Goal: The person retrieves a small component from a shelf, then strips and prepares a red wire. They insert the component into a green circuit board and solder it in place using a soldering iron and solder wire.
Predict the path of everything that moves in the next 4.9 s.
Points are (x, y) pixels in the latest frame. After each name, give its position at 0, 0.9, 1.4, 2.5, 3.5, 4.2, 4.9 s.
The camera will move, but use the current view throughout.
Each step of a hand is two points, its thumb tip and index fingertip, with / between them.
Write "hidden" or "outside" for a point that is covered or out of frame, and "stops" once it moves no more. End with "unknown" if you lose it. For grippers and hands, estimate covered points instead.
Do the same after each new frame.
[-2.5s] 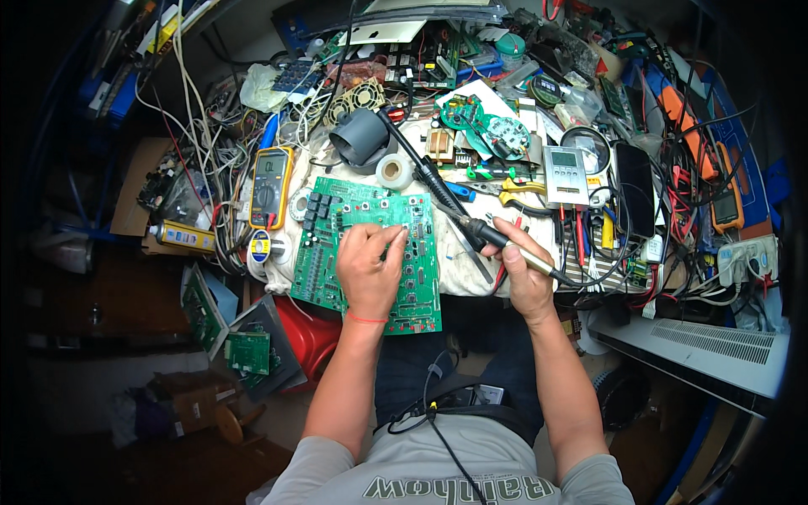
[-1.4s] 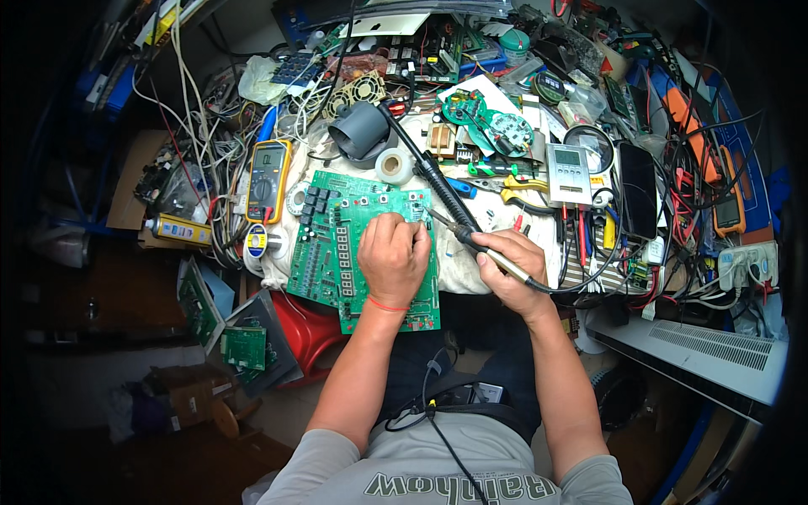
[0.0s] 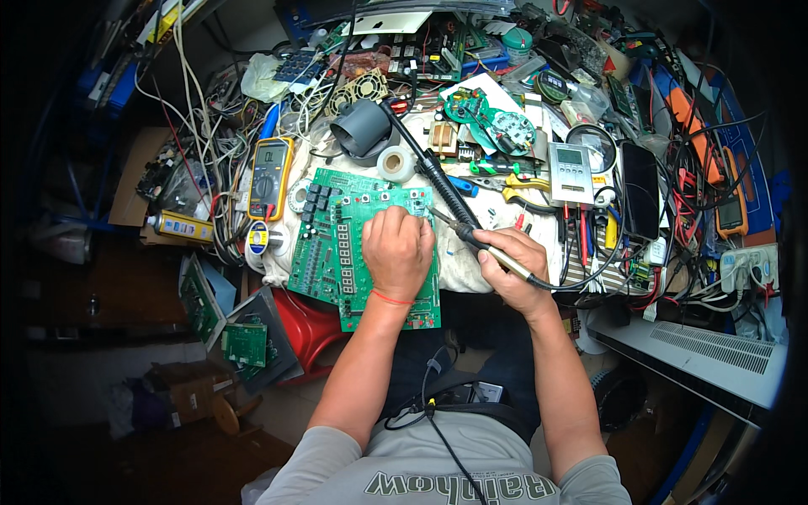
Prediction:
soldering iron with beige and black handle: (486, 247) (485, 247) (495, 245) (501, 242) (524, 238) (529, 241) (504, 204)
left hand: (424, 224)/(419, 226) (422, 222)/(420, 224) (422, 222)/(418, 223) (414, 236)/(413, 230) (422, 226)/(430, 210) (419, 227)/(424, 219) (413, 227)/(410, 222)
right hand: (482, 254)/(479, 234) (482, 255)/(477, 234) (487, 252)/(484, 230) (491, 249)/(496, 230) (513, 240)/(517, 222) (520, 244)/(523, 226) (502, 201)/(495, 195)

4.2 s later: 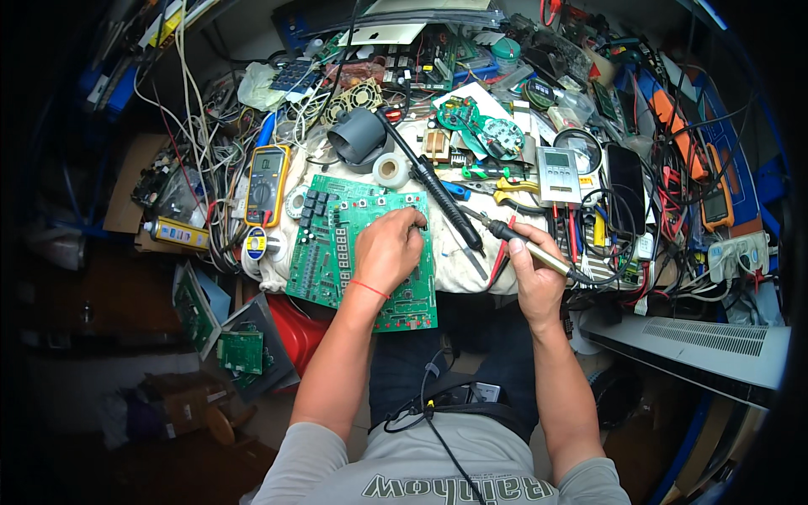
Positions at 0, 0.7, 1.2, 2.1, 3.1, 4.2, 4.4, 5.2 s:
soldering iron with beige and black handle: (520, 241) (496, 206) (491, 214) (488, 217) (487, 218) (491, 215) (489, 216) (484, 217)
left hand: (414, 231)/(419, 223) (408, 231)/(405, 225) (410, 233)/(409, 226) (411, 233)/(410, 226) (414, 229)/(413, 225) (457, 296)/(457, 289) (457, 288)/(454, 280) (444, 266)/(445, 253)
right hand: (512, 244)/(514, 227) (494, 204)/(487, 198) (491, 213)/(484, 204) (487, 219)/(481, 208) (484, 221)/(478, 210) (488, 217)/(481, 205) (486, 218)/(480, 207) (480, 221)/(475, 211)

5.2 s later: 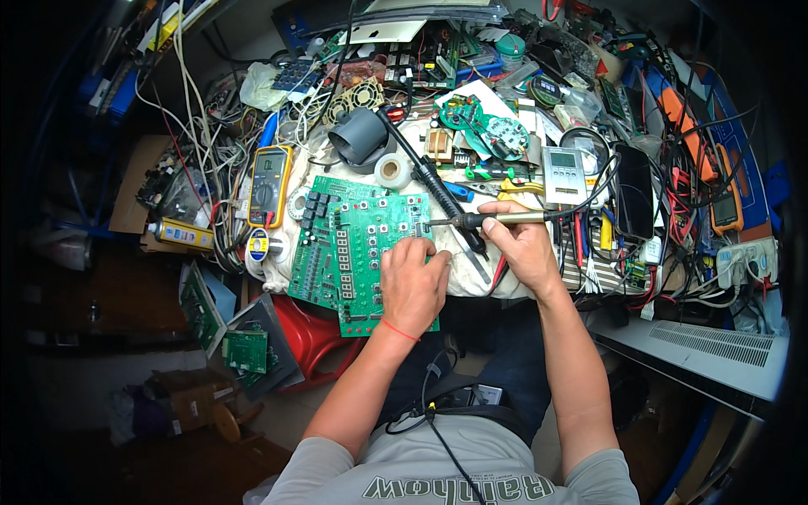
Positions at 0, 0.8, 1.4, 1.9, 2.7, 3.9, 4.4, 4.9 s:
left hand: (447, 268)/(448, 256) (444, 265)/(444, 258) (402, 232)/(403, 225) (409, 223)/(410, 215) (415, 220)/(415, 212) (417, 230)/(413, 225) stops

